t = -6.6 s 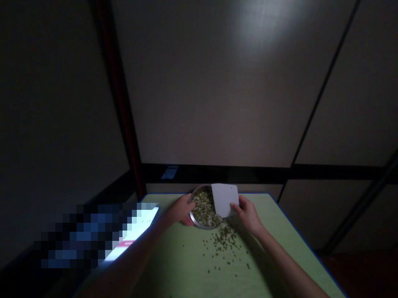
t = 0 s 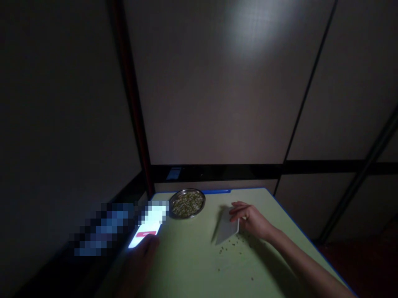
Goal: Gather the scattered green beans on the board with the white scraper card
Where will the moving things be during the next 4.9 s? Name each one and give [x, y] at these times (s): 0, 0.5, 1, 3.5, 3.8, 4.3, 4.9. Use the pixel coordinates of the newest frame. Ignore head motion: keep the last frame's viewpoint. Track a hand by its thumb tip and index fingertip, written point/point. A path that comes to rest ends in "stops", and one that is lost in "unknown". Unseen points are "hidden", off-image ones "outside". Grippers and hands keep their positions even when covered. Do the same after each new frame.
white scraper card: [227, 226] hidden hidden hidden [239, 238] [261, 226] [257, 252]
loose green beans: [231, 243] hidden hidden hidden [231, 245] [239, 249] [236, 250]
left hand: [156, 239]/[156, 249] [156, 239]/[156, 249] [160, 239]/[159, 249] [165, 242]/[162, 249] stops

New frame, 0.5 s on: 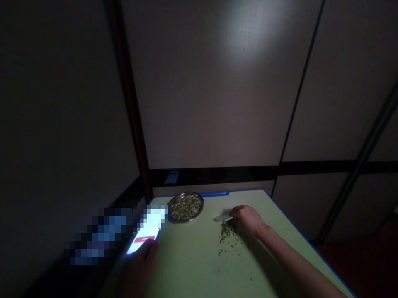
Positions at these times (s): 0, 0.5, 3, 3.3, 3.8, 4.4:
white scraper card: hidden hidden hidden [238, 241] [259, 228] [255, 253]
loose green beans: hidden hidden hidden [230, 248] [238, 251] [235, 252]
left hand: [155, 245]/[155, 255] [159, 245]/[158, 255] [163, 247]/[161, 255] stops

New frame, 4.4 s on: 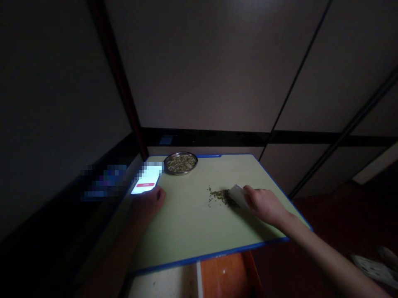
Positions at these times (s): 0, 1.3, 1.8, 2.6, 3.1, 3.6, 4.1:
white scraper card: [238, 195] [228, 207] [229, 204] [218, 192] [208, 187] [207, 187] [203, 199]
loose green beans: [221, 196] [220, 195] [218, 196] [221, 204] [220, 209] [221, 210] [230, 221]
right hand: [249, 198]/[247, 196] [242, 207]/[240, 208] [240, 205]/[240, 206] [226, 190]/[226, 189] [216, 186]/[216, 182] [215, 186]/[215, 183] [211, 198]/[215, 200]

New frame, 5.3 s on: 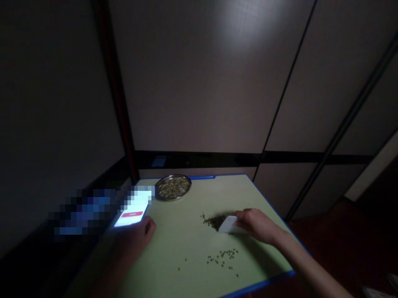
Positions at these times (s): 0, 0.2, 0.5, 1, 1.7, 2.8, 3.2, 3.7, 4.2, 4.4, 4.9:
white scraper card: [229, 225] [228, 225] [226, 228] [229, 232] [230, 228] [185, 245] [178, 276] [206, 274] [207, 265] [184, 279] [206, 281]
right hand: [238, 223]/[240, 226] [236, 224]/[239, 227] [235, 227]/[238, 229] [237, 230]/[241, 234] [238, 226]/[241, 230] [195, 244]/[196, 247] [193, 264]/[176, 279] [216, 265]/[206, 281] [218, 256]/[204, 267] [199, 266]/[185, 280] [216, 266]/[205, 282]

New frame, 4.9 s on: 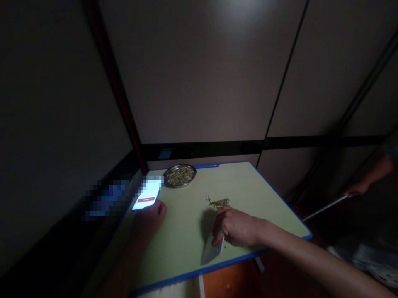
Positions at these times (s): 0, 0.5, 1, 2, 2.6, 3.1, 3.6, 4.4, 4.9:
white scraper card: [213, 250] [223, 241] [231, 212] [233, 211] [229, 223] [227, 235] [226, 241] stops
right hand: [221, 238]/[212, 251] [231, 230]/[223, 243] [241, 209]/[237, 213] [240, 208]/[239, 210] [230, 218]/[228, 216] [224, 231]/[222, 230] [222, 237]/[220, 235] [221, 240]/[218, 239] [224, 238]/[223, 238]

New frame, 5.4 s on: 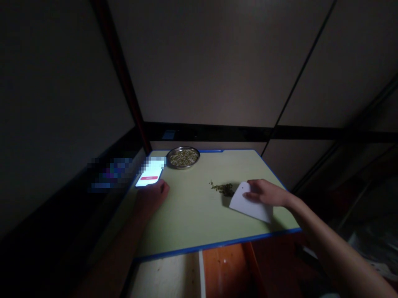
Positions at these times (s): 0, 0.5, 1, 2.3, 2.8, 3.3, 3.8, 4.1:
white scraper card: [251, 204] [256, 196] [235, 190] [233, 185] [227, 187] [225, 191] [235, 203] [232, 198]
loose green beans: [223, 189] [223, 189] [222, 188] [214, 189] [214, 185] [212, 185] [215, 187] [215, 189]
right hand: [246, 197]/[249, 196] [252, 184]/[259, 186] [235, 179]/[239, 181] [233, 180]/[236, 182] [228, 183]/[230, 184] [227, 188]/[231, 189] [238, 196]/[241, 198] [236, 193]/[238, 194]

